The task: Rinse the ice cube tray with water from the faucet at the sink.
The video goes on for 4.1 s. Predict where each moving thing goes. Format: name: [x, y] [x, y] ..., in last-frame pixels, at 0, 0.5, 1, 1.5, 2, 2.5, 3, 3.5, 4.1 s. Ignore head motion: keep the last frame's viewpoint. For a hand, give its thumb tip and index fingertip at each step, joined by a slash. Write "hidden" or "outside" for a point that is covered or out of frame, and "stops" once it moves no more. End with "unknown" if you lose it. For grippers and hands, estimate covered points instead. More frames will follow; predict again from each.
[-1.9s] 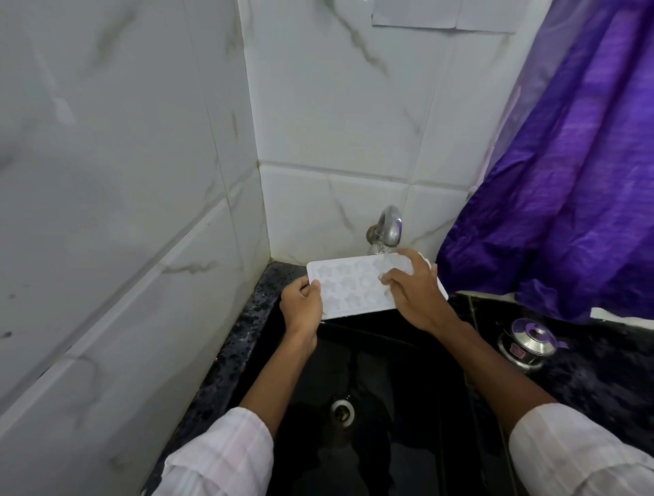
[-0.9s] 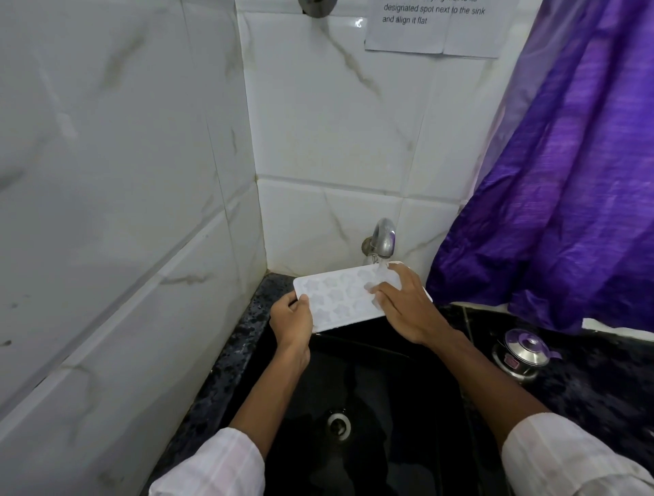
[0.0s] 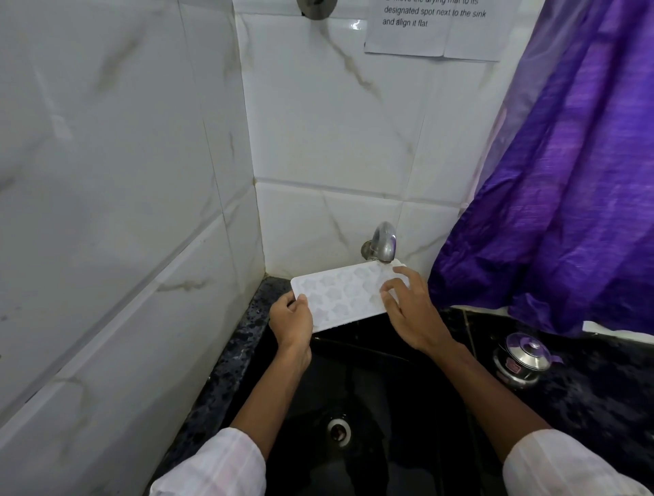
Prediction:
white plastic ice cube tray: [354, 294] [351, 289] [352, 293] [356, 299] [366, 321] [359, 347] [363, 341] [374, 363] [388, 429]
left hand: [298, 298]/[302, 291] [299, 293]/[300, 286] [298, 297]/[300, 290] [302, 304]/[306, 295] [307, 319]/[308, 311] [299, 344]/[301, 339] [300, 342]/[303, 332] [367, 407]/[350, 383] [348, 437]/[358, 418]
right hand: [386, 292]/[380, 291] [379, 296]/[374, 301] [377, 298]/[372, 304] [388, 294]/[386, 298] [420, 304]/[416, 305] [413, 349]/[415, 347] [420, 351]/[425, 347] [405, 428]/[406, 408] [423, 371]/[417, 360]

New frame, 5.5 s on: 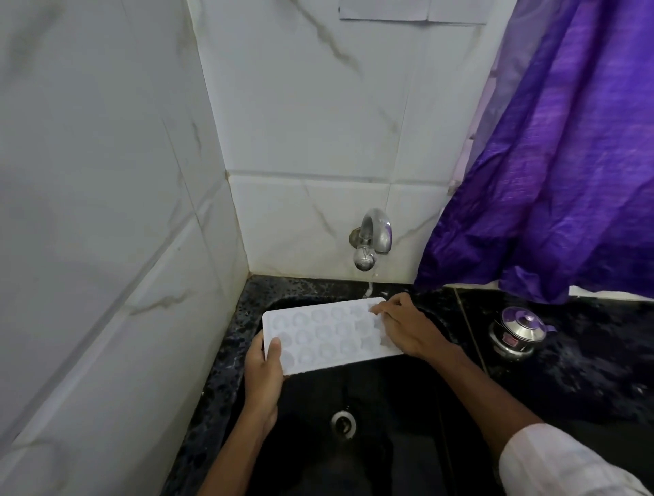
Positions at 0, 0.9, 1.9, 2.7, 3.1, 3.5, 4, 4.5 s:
white plastic ice cube tray: [332, 334] [328, 330] [322, 320] [322, 320] [321, 314] [323, 314] [344, 329] [345, 323]
left hand: [277, 338]/[281, 328] [267, 342]/[280, 333] [268, 334]/[271, 325] [270, 335]/[274, 324] [272, 331]/[275, 322] [272, 332]/[275, 321] [288, 339]/[294, 329] [293, 335]/[296, 324]
right hand: [385, 312]/[370, 310] [370, 301]/[364, 308] [384, 301]/[377, 293] [380, 301]/[370, 298] [387, 300]/[377, 303] [378, 304]/[372, 308] [389, 301]/[378, 296] [372, 301]/[362, 297]

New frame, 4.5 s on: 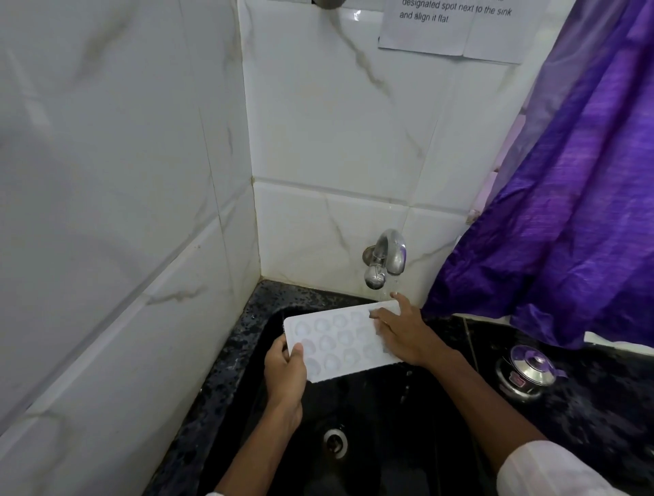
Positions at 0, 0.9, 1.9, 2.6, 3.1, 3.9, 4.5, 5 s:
white plastic ice cube tray: [348, 340] [346, 328] [339, 324] [336, 334] [348, 372] [370, 351] [366, 359] [359, 342]
left hand: [296, 345]/[300, 333] [297, 337]/[300, 324] [286, 337]/[290, 324] [283, 349]/[286, 335] [287, 370]/[290, 357] [301, 353]/[304, 342] [312, 349]/[313, 336] [309, 339]/[314, 329]
right hand: [378, 321]/[369, 315] [384, 320]/[377, 308] [392, 321]/[383, 321] [380, 339]/[372, 336] [402, 364]/[399, 355] [432, 361]/[431, 360] [422, 354]/[431, 342] [377, 331]/[371, 320]

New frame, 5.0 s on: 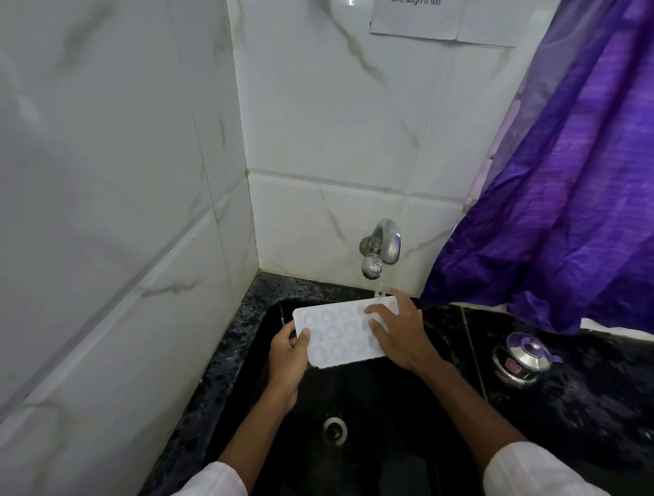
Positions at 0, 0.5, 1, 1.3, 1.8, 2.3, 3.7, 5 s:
white plastic ice cube tray: [356, 331] [364, 330] [366, 328] [367, 323] [364, 313] [359, 314] [355, 310] [360, 343]
left hand: [306, 329]/[311, 319] [310, 327]/[315, 315] [312, 325]/[317, 314] [314, 321]/[318, 310] [310, 315]/[313, 305] [305, 316]/[308, 306] [302, 314]/[305, 304] [303, 340]/[301, 331]
right hand: [373, 320]/[368, 310] [376, 313]/[366, 308] [380, 312]/[370, 311] [381, 312]/[373, 302] [381, 314]/[369, 308] [378, 315]/[366, 314] [380, 319]/[375, 325] [414, 354]/[418, 348]

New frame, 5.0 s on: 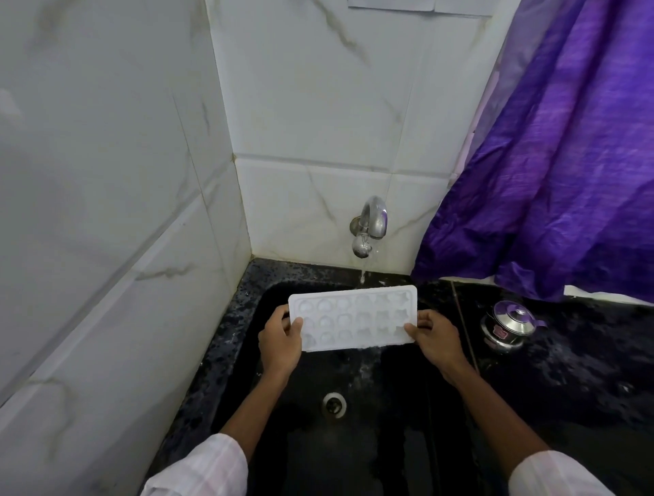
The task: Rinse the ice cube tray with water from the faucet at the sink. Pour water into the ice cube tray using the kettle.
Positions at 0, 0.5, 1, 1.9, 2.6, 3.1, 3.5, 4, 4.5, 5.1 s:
white plastic ice cube tray: [354, 318] [364, 307] [345, 334] [345, 341] [365, 315] [366, 324] [365, 347] [407, 386] [539, 422] [566, 427]
left hand: [298, 318]/[296, 310] [302, 305]/[303, 299] [288, 327]/[289, 325] [286, 333]/[289, 331] [302, 317]/[302, 311] [302, 329]/[301, 321] [301, 344]/[303, 334] [346, 362]/[343, 352] [462, 402]/[463, 383] [494, 414]/[486, 396]
right hand: [406, 326]/[409, 320] [415, 317]/[418, 311] [398, 261]/[391, 257] [370, 252]/[362, 256] [422, 322]/[424, 318] [425, 329]/[427, 323] [421, 353]/[424, 346] [474, 387]/[482, 380] [615, 429]/[615, 419] [634, 434]/[632, 418]

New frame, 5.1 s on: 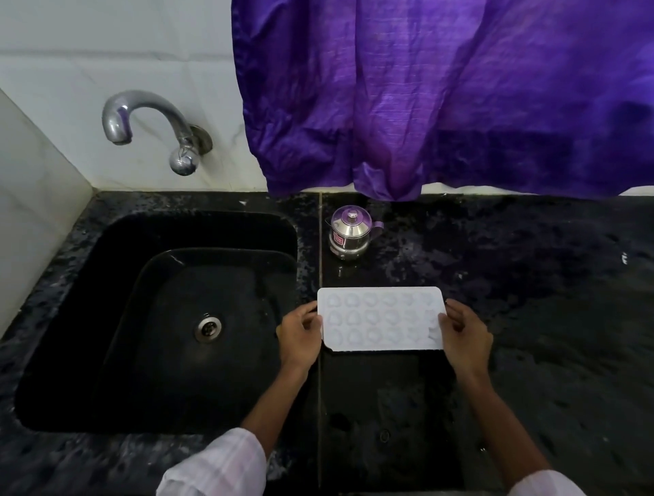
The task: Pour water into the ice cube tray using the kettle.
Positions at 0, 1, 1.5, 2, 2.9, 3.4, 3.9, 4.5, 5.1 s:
small steel kettle: [350, 232] [349, 231] [351, 236] [390, 278] [376, 294] [370, 290] [366, 291] [364, 291] [361, 288]
left hand: [315, 317]/[314, 302] [280, 341]/[286, 332] [274, 355]/[283, 345] [296, 337]/[297, 324] [316, 330]/[316, 313] stops
right hand: [443, 316]/[447, 303] [368, 214]/[376, 236] [358, 223]/[370, 238] [403, 257]/[432, 286] [374, 275]/[411, 296] [366, 272]/[405, 291] [360, 274]/[398, 291] [354, 279]/[394, 291] [346, 281]/[384, 286]

